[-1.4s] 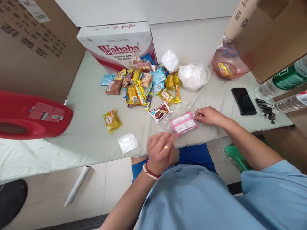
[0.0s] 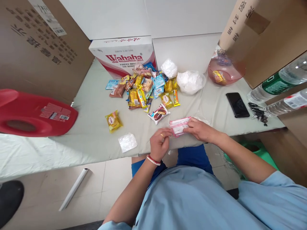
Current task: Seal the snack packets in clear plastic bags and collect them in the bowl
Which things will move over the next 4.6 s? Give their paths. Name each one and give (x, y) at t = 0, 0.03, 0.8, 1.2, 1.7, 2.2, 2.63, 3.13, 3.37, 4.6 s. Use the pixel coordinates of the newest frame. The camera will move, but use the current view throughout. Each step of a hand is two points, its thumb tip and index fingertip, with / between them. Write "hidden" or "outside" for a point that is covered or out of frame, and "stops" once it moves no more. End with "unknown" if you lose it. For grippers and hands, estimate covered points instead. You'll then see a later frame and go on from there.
pink snack packet: (180, 126) (180, 126) (181, 126) (183, 123) (185, 124) (183, 124) (178, 126) (183, 121) (182, 129) (226, 71)
clear plastic bag: (185, 125) (185, 125) (186, 126) (191, 123) (191, 124) (184, 124) (177, 126) (182, 123) (181, 129) (226, 71)
clear plastic bag: (128, 142) (128, 142) (128, 142) (128, 142) (128, 142) (128, 142) (128, 142) (128, 142) (128, 142) (131, 136)
left hand: (167, 134)/(173, 134) (165, 131)/(170, 130) (165, 132)/(162, 131) (180, 126)/(180, 127) (184, 134)/(189, 126) (184, 133)/(189, 126) (176, 127)/(177, 120) (183, 126)/(182, 125) (197, 141)/(198, 141) (137, 139)/(126, 132)
right hand: (188, 130)/(183, 134) (187, 130)/(182, 134) (184, 134)/(179, 131) (187, 134)/(179, 131) (201, 118)/(207, 114) (193, 116)/(193, 118) (186, 122)/(182, 121) (190, 124)/(186, 124) (194, 129)/(193, 130) (229, 64)/(233, 64)

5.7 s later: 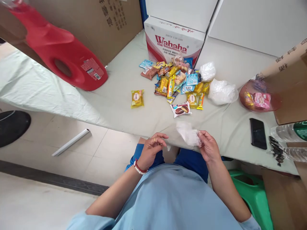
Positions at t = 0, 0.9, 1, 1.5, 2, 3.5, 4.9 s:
clear plastic bag: (189, 134) (207, 140) (206, 139) (197, 137) (190, 132) (196, 131) (200, 132)
left hand: (166, 143)/(166, 146) (202, 151)/(200, 148) (200, 148)/(200, 149) (189, 135)/(186, 138) (185, 133)/(182, 135) (163, 118)/(160, 117) (185, 126)/(182, 128)
right hand: (198, 133)/(198, 135) (210, 132)/(211, 137) (209, 131)/(210, 136) (206, 135)/(202, 126) (191, 138)/(196, 129) (222, 138)/(222, 141) (214, 134)/(210, 129)

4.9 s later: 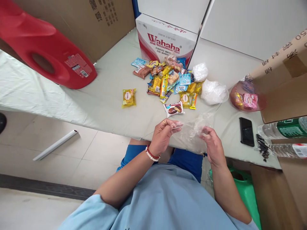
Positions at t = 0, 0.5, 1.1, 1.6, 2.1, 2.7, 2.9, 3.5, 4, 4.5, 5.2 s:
clear plastic bag: (191, 131) (184, 135) (176, 137) (179, 135) (178, 136) (172, 129) (175, 130) (170, 128) (168, 129) (169, 129) (170, 132)
yellow snack bars: (164, 87) (164, 87) (164, 87) (164, 87) (164, 87) (164, 87) (164, 87) (164, 87) (169, 82) (167, 76) (173, 114)
left hand: (176, 126)/(174, 127) (178, 132)/(174, 129) (158, 132)/(156, 120) (175, 132)/(179, 122) (168, 120)/(165, 125) (152, 115)/(147, 111) (163, 126)/(165, 119) (159, 127)/(160, 116) (159, 127)/(159, 117) (159, 127)/(159, 117) (160, 130)/(160, 119)
right hand: (205, 133)/(202, 128) (187, 132)/(186, 129) (194, 137)/(192, 136) (188, 143)/(183, 142) (196, 143)/(196, 130) (193, 118)/(192, 120) (194, 122)/(193, 123) (173, 89)/(175, 91) (167, 82)/(171, 84) (167, 84)/(169, 81) (172, 120)/(172, 119)

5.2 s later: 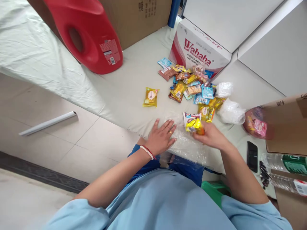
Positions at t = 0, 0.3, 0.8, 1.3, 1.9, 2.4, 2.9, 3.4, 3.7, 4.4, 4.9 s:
clear plastic bag: (186, 142) (183, 141) (185, 143) (186, 143) (185, 141) (186, 143) (187, 143) (183, 135) (191, 139) (186, 138) (182, 139)
yellow snack bars: (194, 126) (190, 131) (182, 136) (181, 137) (180, 140) (188, 142) (188, 142) (188, 142) (191, 143) (187, 143) (181, 141)
left hand: (177, 138)/(178, 126) (176, 141)/(178, 128) (175, 138)/(178, 127) (175, 137)/(178, 127) (174, 137)/(178, 127) (156, 148)/(171, 148) (167, 148)/(168, 149) (152, 115)/(151, 111) (187, 142)/(194, 140) (187, 139)/(188, 139) (176, 132)/(178, 122)
right hand: (194, 132)/(193, 131) (191, 136)/(191, 132) (187, 143)/(186, 134) (182, 142)/(184, 132) (181, 146)/(181, 134) (210, 169)/(200, 159) (206, 166)/(203, 163) (209, 145)/(208, 147) (207, 131)/(208, 125) (197, 142)/(189, 139) (192, 149)/(185, 146)

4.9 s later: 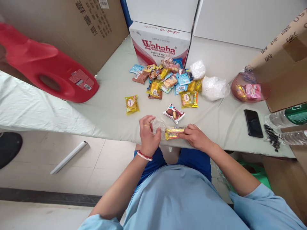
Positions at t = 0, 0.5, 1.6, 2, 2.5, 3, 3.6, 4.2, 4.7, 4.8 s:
clear plastic bag: (169, 131) (170, 132) (179, 129) (182, 130) (179, 130) (174, 129) (178, 132) (186, 130) (257, 83) (254, 82)
yellow snack bars: (175, 134) (175, 133) (178, 129) (181, 130) (178, 129) (175, 129) (177, 132) (185, 131) (257, 83) (254, 82)
left hand: (159, 127)/(156, 117) (156, 140)/(162, 141) (178, 139)/(183, 132) (179, 137)/(183, 129) (182, 134)/(182, 133) (171, 127)/(169, 122) (176, 133)/(173, 131) (187, 143)/(190, 136) (168, 129)/(167, 125) (168, 128)/(167, 124)
right hand: (182, 136)/(175, 136) (183, 135)/(177, 136) (184, 130)/(183, 134) (189, 131)/(191, 129) (186, 128)/(187, 131) (181, 129)/(179, 130) (183, 135)/(181, 134) (187, 134)/(186, 131) (263, 81)/(266, 77) unknown

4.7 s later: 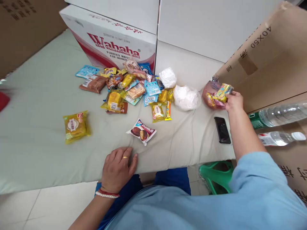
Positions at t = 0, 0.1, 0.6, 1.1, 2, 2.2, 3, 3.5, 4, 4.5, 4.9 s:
clear plastic bag: (223, 93) (221, 92) (212, 90) (211, 93) (205, 103) stops
yellow snack bars: (223, 93) (221, 92) (212, 90) (211, 93) (205, 103) stops
clear plastic bag: hidden hidden hidden (189, 96) (170, 136) (145, 171) (137, 169) (136, 171) (141, 178) (145, 176) (137, 178)
left hand: (136, 154)/(134, 149) (136, 153)/(134, 149) (134, 153)/(134, 149) (135, 154)/(135, 149) (132, 164)/(135, 161) (143, 180)/(143, 169) (120, 177)/(124, 176) (114, 177)/(119, 173) (116, 175)/(123, 171) (116, 182)/(126, 191) (106, 191)/(121, 195)

